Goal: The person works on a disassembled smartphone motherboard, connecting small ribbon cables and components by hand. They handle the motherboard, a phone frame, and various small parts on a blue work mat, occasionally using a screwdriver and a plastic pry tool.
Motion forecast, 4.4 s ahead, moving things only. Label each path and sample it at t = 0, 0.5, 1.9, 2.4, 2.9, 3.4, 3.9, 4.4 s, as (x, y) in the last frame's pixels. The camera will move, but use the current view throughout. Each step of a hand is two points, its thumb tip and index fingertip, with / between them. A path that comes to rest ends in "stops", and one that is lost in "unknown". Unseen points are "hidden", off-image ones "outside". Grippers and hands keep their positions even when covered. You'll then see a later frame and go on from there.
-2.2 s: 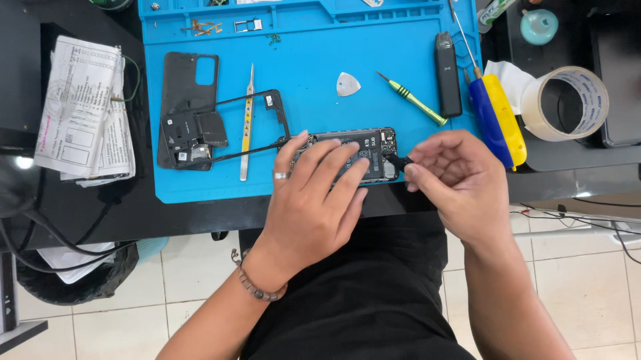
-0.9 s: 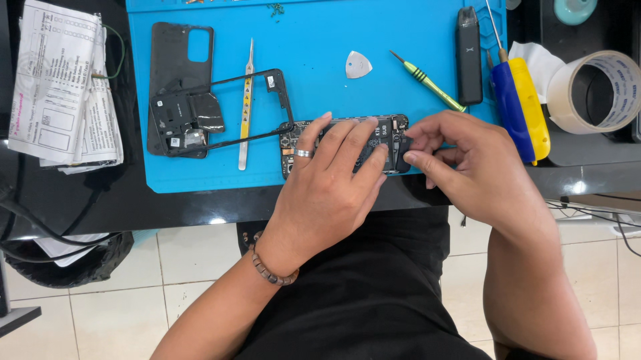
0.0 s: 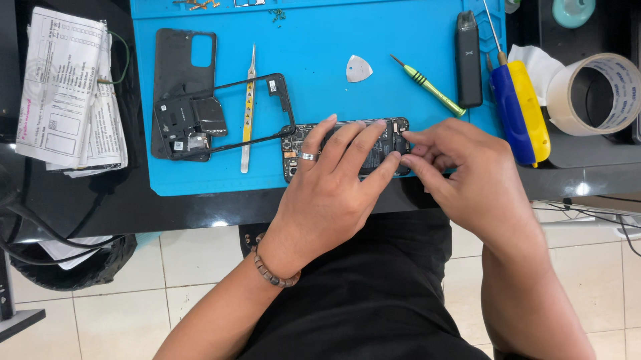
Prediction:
black plastic phone midframe: (225, 117) (225, 117) (225, 117) (225, 117) (227, 121) (219, 120) (350, 155) (349, 152)
left hand: (384, 166)/(394, 154) (385, 165)/(393, 153) (280, 154)/(269, 94) (244, 160)/(219, 97) (241, 159)/(219, 94) (235, 150)/(215, 83) (346, 184)/(352, 123) (350, 183)/(350, 128)
right hand: (406, 160)/(405, 140) (406, 159)/(404, 145) (411, 167)/(410, 143) (406, 144)/(398, 122) (401, 144)/(397, 126) (427, 150)/(432, 113) (396, 197)/(415, 119) (396, 184)/(402, 122)

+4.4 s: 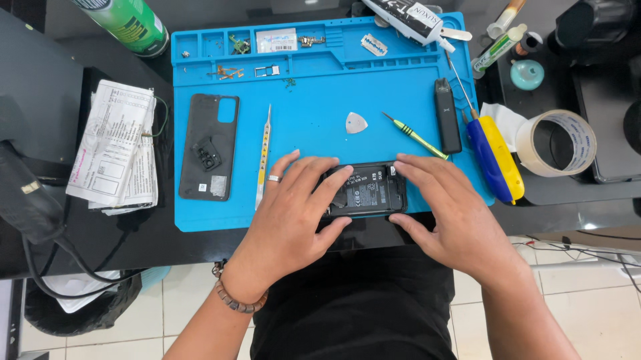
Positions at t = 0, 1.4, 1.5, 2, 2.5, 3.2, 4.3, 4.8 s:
opened smartphone body with battery: (349, 190) (351, 191) (349, 191) (352, 185) (356, 175) (341, 182) (332, 191) (340, 208)
black plastic phone midframe: (349, 189) (350, 191) (349, 192) (351, 188) (354, 178) (336, 183) (325, 194) (333, 216)
left hand: (351, 218)/(350, 170) (353, 218)/(359, 183) (354, 218)/(359, 186) (360, 207)/(357, 185) (356, 187)/(363, 175) (329, 188)/(333, 179) (318, 202)/(320, 192) (335, 220)/(339, 208)
right hand: (391, 218)/(393, 165) (393, 218)/(393, 172) (393, 220)/(393, 174) (400, 203)/(391, 171) (380, 181)/(375, 169) (350, 197)/(353, 173) (353, 191)/(348, 187) (347, 207)/(342, 203)

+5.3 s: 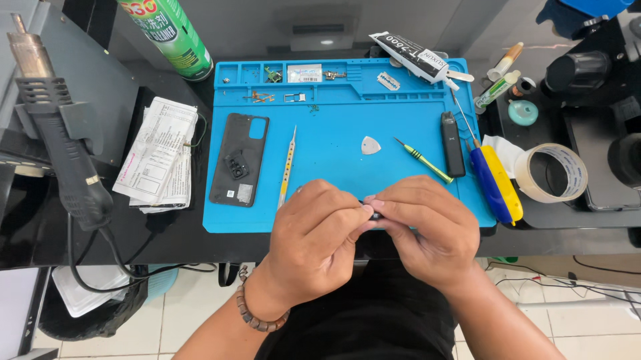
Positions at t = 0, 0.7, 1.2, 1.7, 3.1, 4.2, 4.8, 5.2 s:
opened smartphone body with battery: (369, 212) (382, 210) (377, 209) (381, 212) (376, 205) (344, 202) (332, 202) (329, 205)
black plastic phone midframe: (369, 210) (382, 208) (377, 207) (381, 210) (376, 203) (344, 200) (332, 200) (329, 203)
left hand: (367, 215)/(366, 217) (380, 216)/(377, 207) (379, 219)/(380, 199) (396, 226)/(390, 195) (366, 210)/(369, 202) (330, 205)/(328, 197) (311, 205)/(313, 200) (309, 209)/(309, 201)
right hand: (377, 215)/(375, 208) (400, 214)/(396, 204) (413, 213)/(411, 200) (411, 218)/(406, 201) (385, 209)/(380, 198) (351, 205)/(349, 201) (323, 211)/(333, 197) (314, 208)/(317, 204)

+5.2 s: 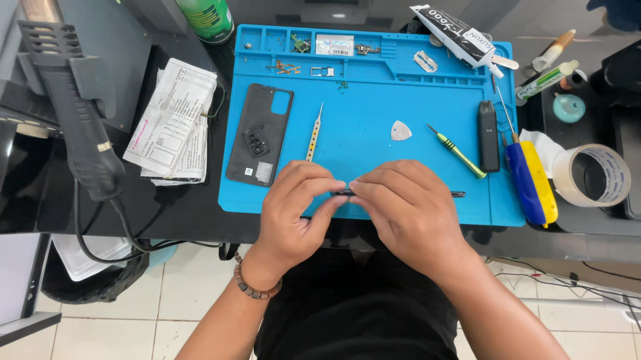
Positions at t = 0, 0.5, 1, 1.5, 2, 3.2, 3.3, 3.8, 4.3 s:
opened smartphone body with battery: (366, 193) (395, 218) (411, 217) (405, 222) (400, 213) (397, 211) (394, 212) (394, 183) (399, 182)
black plastic phone midframe: (366, 191) (395, 215) (411, 215) (405, 222) (400, 213) (397, 211) (394, 212) (394, 183) (399, 182)
left hand: (343, 196)/(343, 187) (388, 227)/(392, 214) (396, 231)/(396, 220) (412, 283)/(415, 280) (332, 205)/(332, 161) (351, 229)/(360, 189) (350, 227)/(357, 191) (260, 159)/(255, 133) (251, 139)/(256, 140)
right hand: (348, 195)/(353, 191) (408, 230)/(404, 219) (426, 234)/(429, 221) (484, 262)/(426, 233) (463, 218)/(440, 207) (396, 241)/(381, 227) (390, 238)/(378, 227) (399, 215)/(399, 173) (401, 209)/(395, 171)

